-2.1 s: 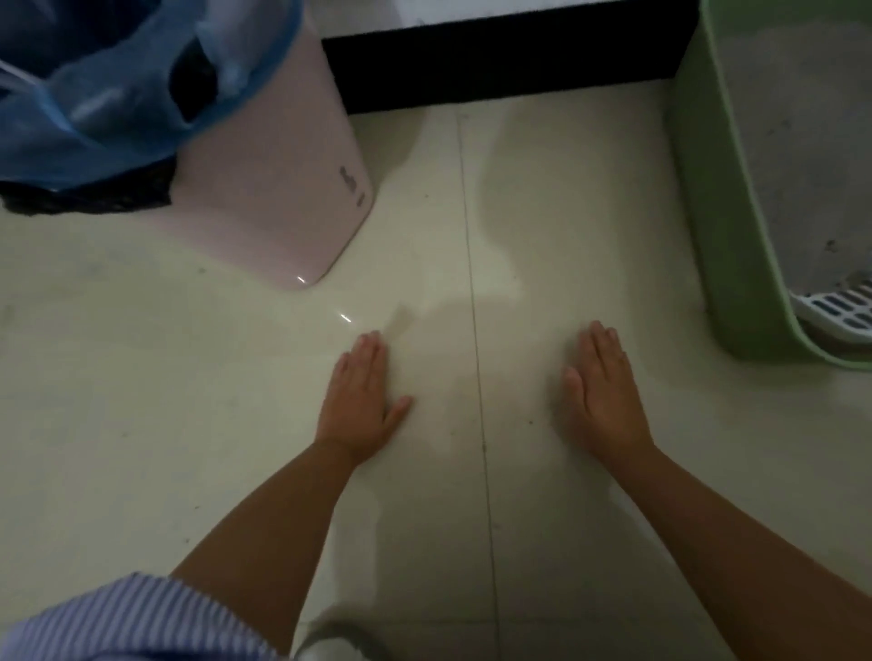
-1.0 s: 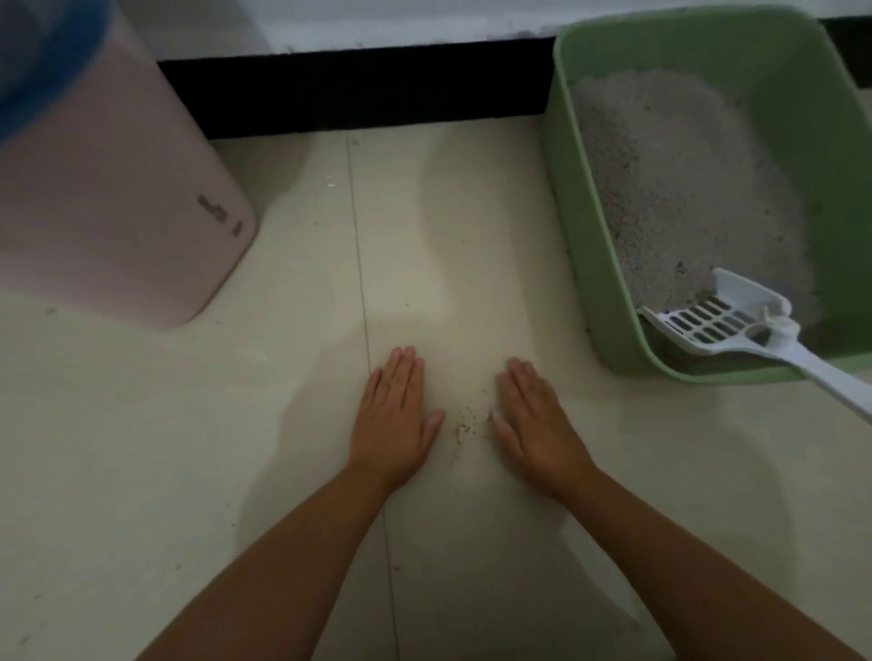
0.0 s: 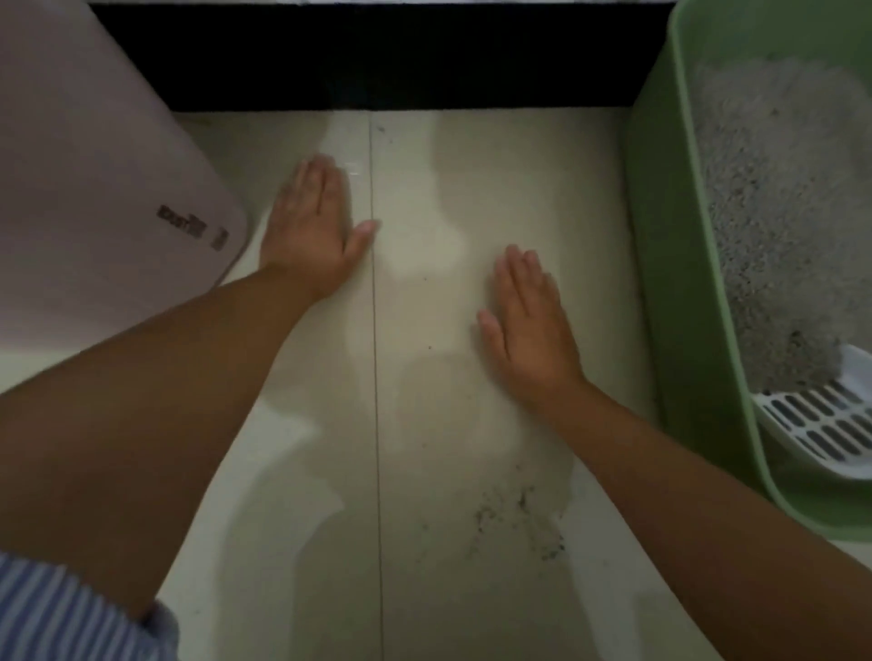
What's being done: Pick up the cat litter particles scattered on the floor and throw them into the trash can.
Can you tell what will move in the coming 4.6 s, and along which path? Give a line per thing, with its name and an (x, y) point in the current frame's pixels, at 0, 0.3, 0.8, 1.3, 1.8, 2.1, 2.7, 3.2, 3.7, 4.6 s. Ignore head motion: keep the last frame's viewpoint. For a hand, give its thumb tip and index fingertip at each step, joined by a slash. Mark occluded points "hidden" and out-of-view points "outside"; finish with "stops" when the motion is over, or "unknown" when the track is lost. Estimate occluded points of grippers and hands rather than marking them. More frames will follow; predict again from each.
gray cat litter particles: (518, 522) (518, 522) (518, 522) (518, 522) (518, 522) (511, 520) (555, 536) (508, 544) (537, 514) (555, 534)
left hand: (364, 215)/(322, 153) (404, 180)/(369, 126) (460, 379)/(462, 337) (499, 444)/(484, 384) (459, 495)/(442, 436) (476, 521)/(426, 467) (529, 534)/(529, 474) (417, 553)/(403, 506) (396, 542)/(376, 481) (500, 564)/(511, 543)
right hand: (479, 304)/(499, 261) (506, 272)/(529, 240) (514, 270)/(530, 232) (526, 273)/(529, 232) (550, 482)/(532, 412) (566, 532)/(531, 451) (620, 562)/(613, 498) (495, 558)/(509, 507) (488, 556)/(500, 563) (642, 574)/(629, 558)

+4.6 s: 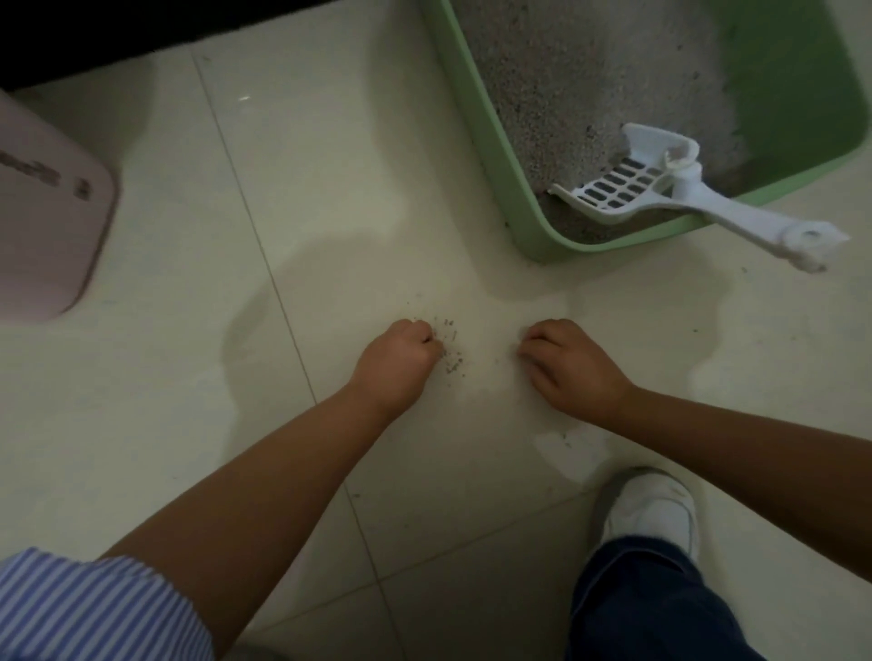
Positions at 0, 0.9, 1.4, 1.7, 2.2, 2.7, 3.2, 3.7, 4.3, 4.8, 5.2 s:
gray cat litter particles: (451, 350) (426, 348) (427, 351) (438, 354) (436, 356) (421, 349) (432, 361) (437, 360) (430, 362) (424, 353) (309, 437)
left hand: (423, 394)/(427, 375) (323, 375)/(320, 378) (372, 373)/(393, 401) (369, 363)/(397, 390) (329, 352)/(396, 387) (346, 362)/(385, 395) (353, 365)/(380, 395) (353, 365)/(386, 391) (337, 359)/(389, 386) (352, 368)/(379, 394) (320, 390)/(323, 419)
right hand: (526, 359)/(525, 359) (425, 359)/(422, 322) (446, 376)/(452, 375) (471, 382)/(458, 353) (497, 387)/(475, 368) (422, 341)/(415, 335) (442, 372)/(459, 370) (461, 357)/(457, 353) (481, 366)/(465, 366) (424, 339)/(425, 337) (357, 361)/(337, 327)

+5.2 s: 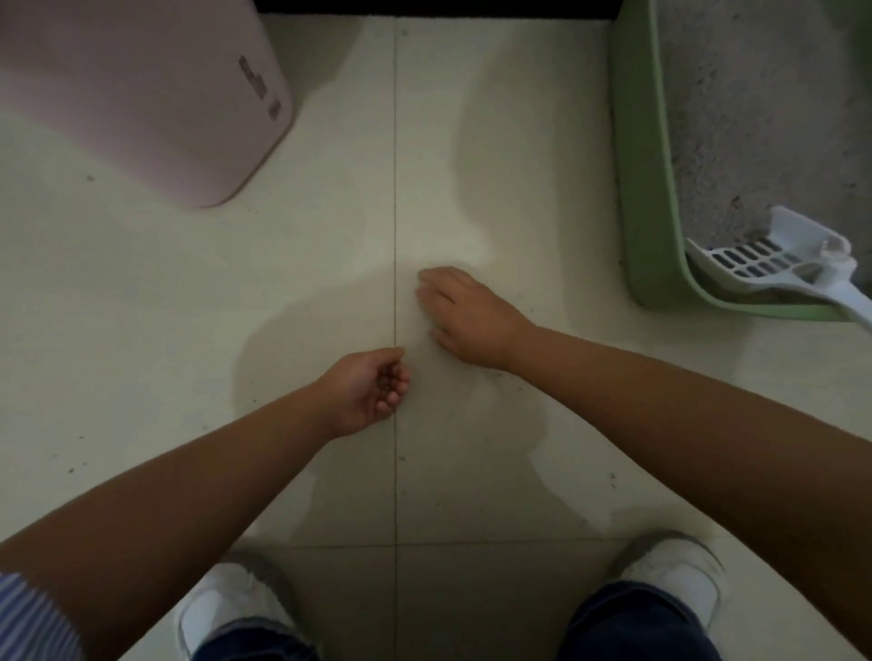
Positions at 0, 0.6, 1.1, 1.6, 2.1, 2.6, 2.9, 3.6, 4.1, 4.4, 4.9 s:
gray cat litter particles: (384, 387) (417, 377) (444, 371) (429, 368) (434, 376) (423, 379) (417, 373) (430, 360) (435, 362) (448, 373) (413, 363)
left hand: (401, 350)/(401, 376) (430, 341)/(432, 366) (451, 338)/(468, 360) (441, 337)/(457, 360) (439, 337)/(468, 368) (437, 351)/(442, 372) (429, 343)/(437, 365) (441, 333)/(459, 352) (441, 328)/(465, 350) (456, 345)/(474, 368) (426, 338)/(428, 356)
right hand: (442, 337)/(432, 300) (546, 389)/(547, 382) (530, 383)/(534, 385) (550, 374)/(543, 394) (496, 351)/(491, 347) (504, 364)/(511, 364) (545, 381)/(545, 384) (566, 414)/(558, 400) (555, 351)/(537, 354) (502, 343)/(508, 353) (490, 353)/(488, 355)

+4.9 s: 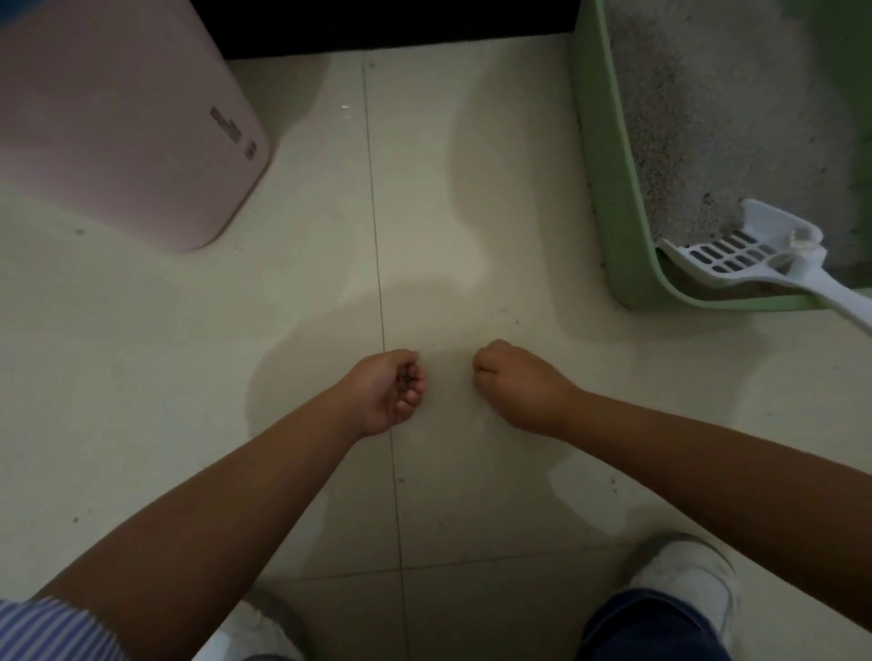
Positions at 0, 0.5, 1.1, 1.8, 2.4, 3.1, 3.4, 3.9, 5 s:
gray cat litter particles: (405, 384) (425, 383) (426, 390) (433, 396) stops
left hand: (416, 358)/(418, 377) (435, 354)/(446, 375) (438, 362)/(449, 383) (447, 369)/(465, 388) (428, 358)/(468, 388) (438, 371)/(468, 390) (437, 369)/(467, 388) (438, 370)/(464, 390) (443, 374)/(468, 397)
right hand: (480, 367)/(480, 369) (544, 414)/(555, 384) (535, 382)/(544, 400) (554, 403)/(558, 401) (485, 367)/(484, 366) (533, 388)/(538, 396) (562, 382)/(569, 371) (571, 418)/(567, 409) (508, 383)/(512, 388)

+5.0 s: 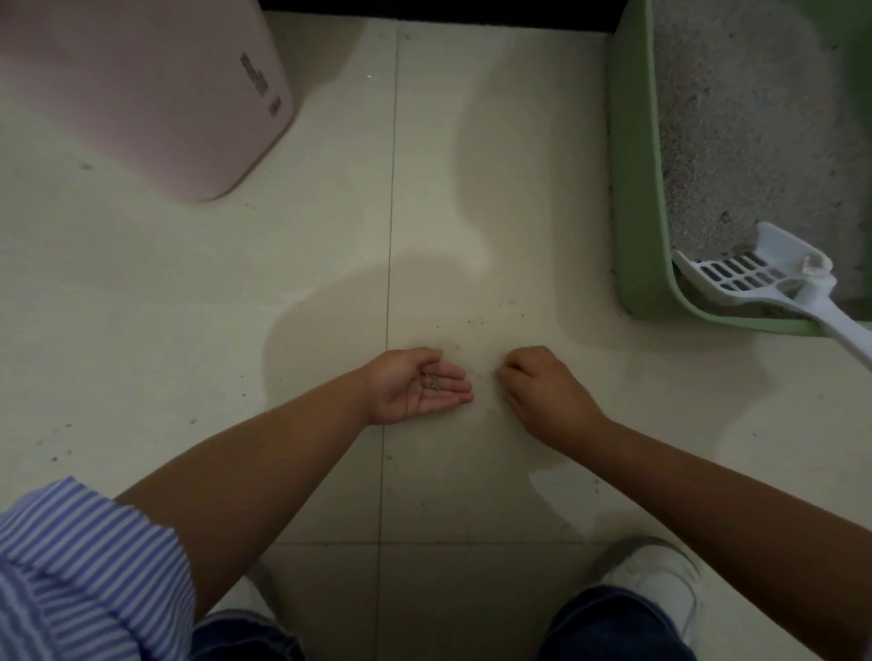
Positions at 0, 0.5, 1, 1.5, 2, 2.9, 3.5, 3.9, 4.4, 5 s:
gray cat litter particles: (431, 382) (432, 382) (391, 359) (423, 370) (450, 396) (459, 394) (440, 398) (446, 399) (454, 414) (446, 410)
left hand: (442, 358)/(466, 384) (440, 355)/(463, 380) (394, 332)/(425, 354) (429, 342)/(459, 366) (461, 370)/(484, 395) (464, 369)/(492, 389) (453, 375)/(475, 398) (455, 374)/(479, 396) (464, 393)/(486, 419) (458, 387)/(480, 411)
right hand: (507, 375)/(509, 380) (522, 371)/(529, 374) (494, 370)/(507, 380) (511, 337)/(517, 339) (548, 409)/(558, 386) (495, 390)/(496, 385) (560, 414)/(567, 408) (577, 407)/(571, 408) (554, 368)/(548, 370) (564, 393)/(573, 398)

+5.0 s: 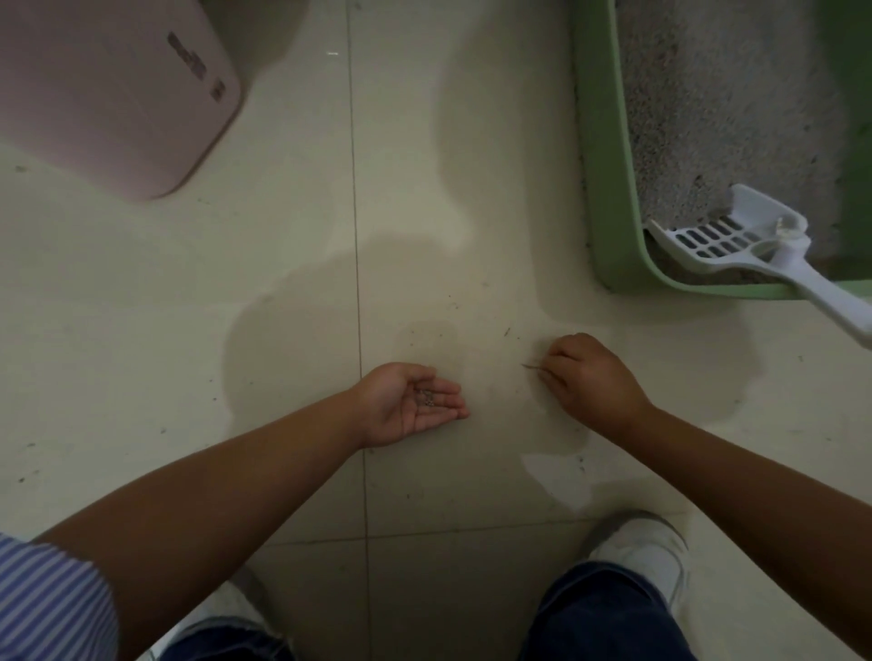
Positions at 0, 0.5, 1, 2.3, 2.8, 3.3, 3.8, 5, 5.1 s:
gray cat litter particles: (425, 399) (429, 402) (432, 400) (438, 417) (429, 400) (428, 403) (425, 404) (367, 426) (368, 426)
left hand: (436, 376)/(460, 399) (438, 378)/(461, 401) (441, 376)/(465, 397) (450, 394)/(474, 421) (439, 378)/(462, 399) (438, 381)/(461, 403) (434, 379)/(458, 403) (376, 402)/(398, 421) (378, 402)/(400, 421)
right hand: (545, 373)/(555, 378) (570, 401)/(562, 391) (567, 402)/(552, 380) (560, 357)/(563, 346) (541, 395)/(541, 390) (556, 384)/(566, 383) (590, 416)/(570, 396) (449, 388)/(444, 400) (444, 385)/(444, 397)

